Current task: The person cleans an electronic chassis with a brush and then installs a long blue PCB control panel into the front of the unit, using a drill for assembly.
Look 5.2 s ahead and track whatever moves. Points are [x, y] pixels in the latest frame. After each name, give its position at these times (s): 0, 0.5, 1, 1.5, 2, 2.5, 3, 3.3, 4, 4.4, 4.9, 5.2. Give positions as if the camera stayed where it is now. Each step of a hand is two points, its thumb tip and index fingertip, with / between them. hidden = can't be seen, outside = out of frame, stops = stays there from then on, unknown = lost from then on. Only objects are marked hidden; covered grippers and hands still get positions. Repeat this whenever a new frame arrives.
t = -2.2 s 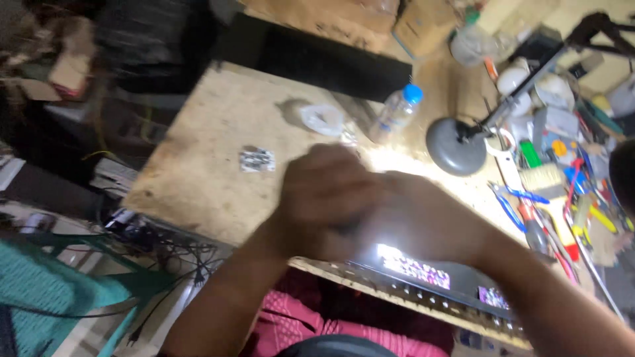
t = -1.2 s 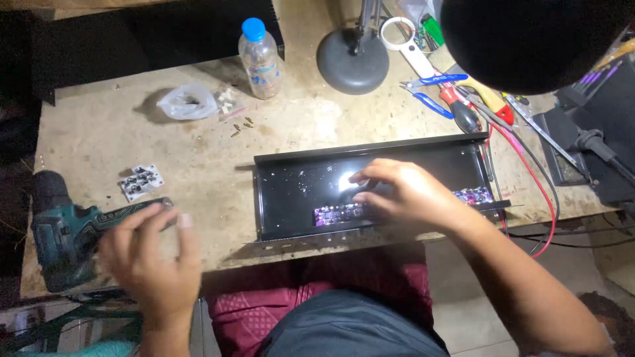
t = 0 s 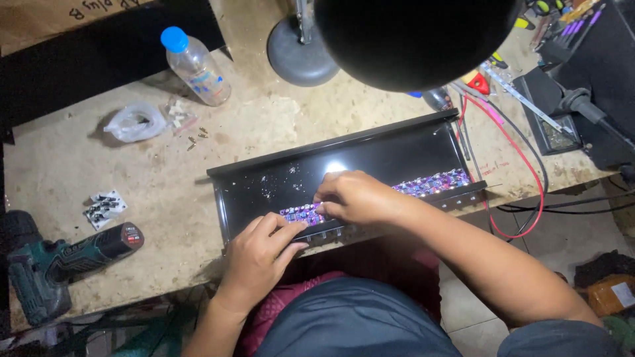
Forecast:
purple circuit board with knob shafts: [313, 214] [310, 208] [295, 212] [298, 213] [308, 210] [307, 210] [307, 214] [304, 215] [308, 196] [338, 109] outside [197, 9]
left hand: [305, 243]/[303, 225] [352, 233]/[332, 218] [356, 233]/[328, 225] [349, 233]/[332, 224] [339, 238]/[332, 222] [354, 230]/[334, 222] [316, 244]/[308, 226] [303, 245]/[301, 224] [300, 241]/[299, 226] [299, 245]/[287, 234] [276, 258]/[272, 254] [241, 258]/[244, 258]
right hand: [317, 210]/[318, 205] [318, 206]/[318, 204] [319, 209]/[317, 206] [315, 207]/[317, 207] [314, 208]/[314, 208] [313, 206]/[312, 206] [309, 209]/[308, 206] [309, 210]/[310, 208] [318, 191]/[316, 185] [350, 108]/[349, 99] outside outside/[210, 1]

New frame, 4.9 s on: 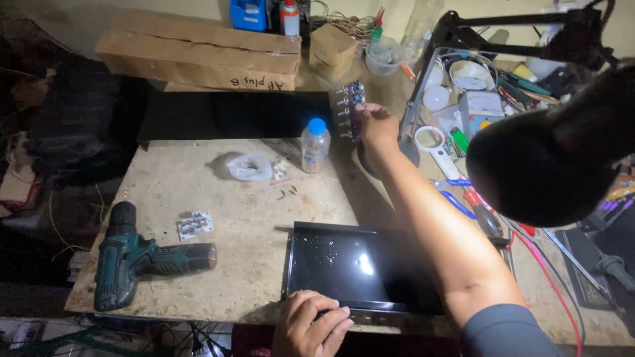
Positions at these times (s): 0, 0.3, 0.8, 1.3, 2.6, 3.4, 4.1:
purple circuit board with knob shafts: [353, 109] [325, 108] [318, 112] [318, 112] [318, 112] [318, 112] hidden
left hand: [350, 317]/[346, 312] [319, 306]/[321, 307] [324, 304]/[323, 301] [363, 303]/[360, 300] [462, 324]/[466, 306] [459, 327]/[454, 308] [455, 325]/[453, 306]
right hand: [360, 108]/[361, 110] [329, 101]/[334, 105] [344, 119]/[339, 121] [481, 294]/[473, 276] [481, 295]/[470, 291] [514, 329]/[513, 307] [515, 326]/[515, 306]

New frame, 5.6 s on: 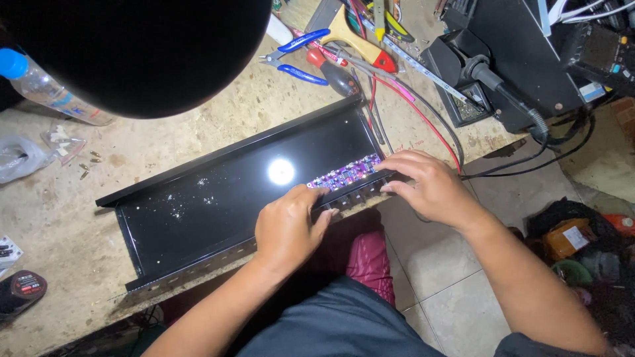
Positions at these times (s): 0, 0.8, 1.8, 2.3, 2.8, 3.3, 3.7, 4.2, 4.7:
left hand: [327, 214]/[323, 195] [328, 214]/[325, 196] [335, 224]/[323, 187] [319, 178]/[312, 182] [328, 177]/[332, 175] [325, 181]/[329, 173] [327, 178]/[329, 171] [332, 180]/[329, 172] [332, 180]/[328, 174]
right hand: [382, 188]/[377, 169] [368, 196]/[367, 172] [373, 196]/[372, 168] [328, 215]/[333, 189] [325, 216]/[329, 192] [323, 217]/[327, 192] [322, 212]/[325, 191] [382, 192]/[378, 168] [380, 185]/[377, 168]

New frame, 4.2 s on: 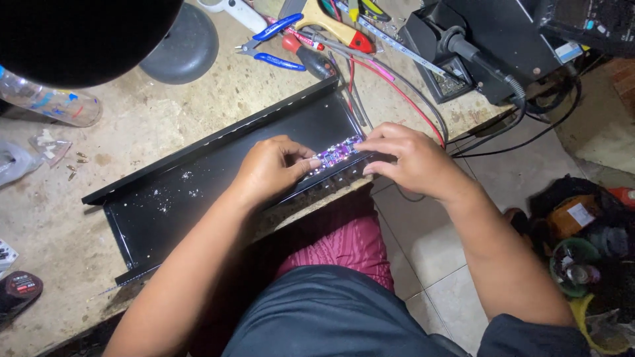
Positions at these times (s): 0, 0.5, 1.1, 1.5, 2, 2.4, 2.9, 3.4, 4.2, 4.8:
purple circuit board with knob shafts: [333, 155] [333, 154] [331, 156] [328, 155] [331, 152] [314, 122] [259, 161] [194, 195] [171, 210] [174, 195]
left hand: [315, 163]/[312, 155] [315, 163]/[311, 158] [314, 162]/[311, 159] [314, 161]/[311, 158] [314, 151]/[309, 149] [293, 126]/[291, 123] [266, 199]/[246, 145] [209, 218]/[194, 186] [179, 222]/[176, 199] [181, 212]/[179, 183]
right hand: [365, 172]/[360, 148] [362, 164]/[358, 148] [339, 181]/[341, 157] [324, 185]/[326, 164] [358, 147]/[358, 131] [337, 144]/[336, 103] [297, 178]/[297, 137] [235, 205]/[222, 167] [205, 206]/[194, 191] [209, 196]/[197, 178]

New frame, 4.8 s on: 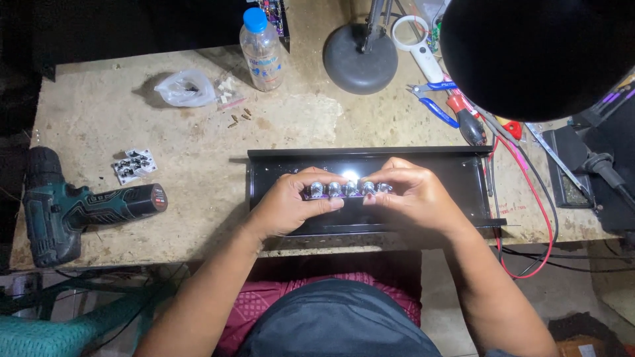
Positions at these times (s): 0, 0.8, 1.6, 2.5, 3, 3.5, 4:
black metal chassis: [370, 190] [370, 190] [370, 190] [370, 190] [357, 204] [375, 207] [436, 286]
purple circuit board with knob shafts: [347, 188] [345, 192] [332, 187] [184, 17] [173, 20] stops
left hand: [342, 205]/[346, 179] [327, 215]/[338, 201] [300, 205]/[315, 195] [182, 30]/[171, 18] [215, 118]/[211, 102] [324, 262]/[335, 240] [309, 292]/[305, 274]
right hand: [366, 201]/[364, 182] [371, 206]/[362, 196] [367, 203]/[356, 183] [428, 220]/[431, 198] [469, 243]/[472, 220] [492, 261]/[499, 251] outside

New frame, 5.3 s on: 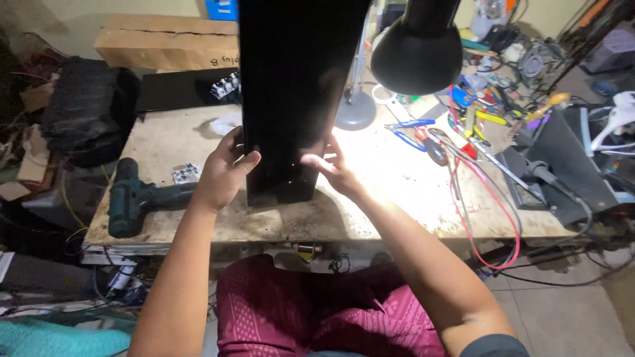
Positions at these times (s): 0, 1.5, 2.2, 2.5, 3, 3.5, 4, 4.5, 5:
black metal chassis: [293, 94] [270, 87] [269, 106] [262, 109] [247, 102] [210, 94] [215, 94] [215, 119] [207, 153]
paintbrush with red-tipped wooden handle: [449, 124] [439, 124] [311, 165] [371, 174] [305, 148] [267, 143] [255, 166] [245, 37] [260, 210]
left hand: [257, 158]/[246, 130] [238, 88]/[240, 97] [231, 92]/[241, 98] [210, 93]/[225, 94] [201, 86]/[239, 71] [176, 74]/[212, 57] [187, 64]/[129, 29] [172, 107]/[106, 63] [155, 191]/[79, 150]
right hand: [298, 159]/[322, 128] [451, 143]/[465, 138] [341, 204]/[341, 202] [395, 209]/[396, 203] [321, 188]/[315, 174] [270, 194]/[267, 184] [247, 225]/[245, 225] [260, 99]/[260, 86] [294, 251]/[286, 242]

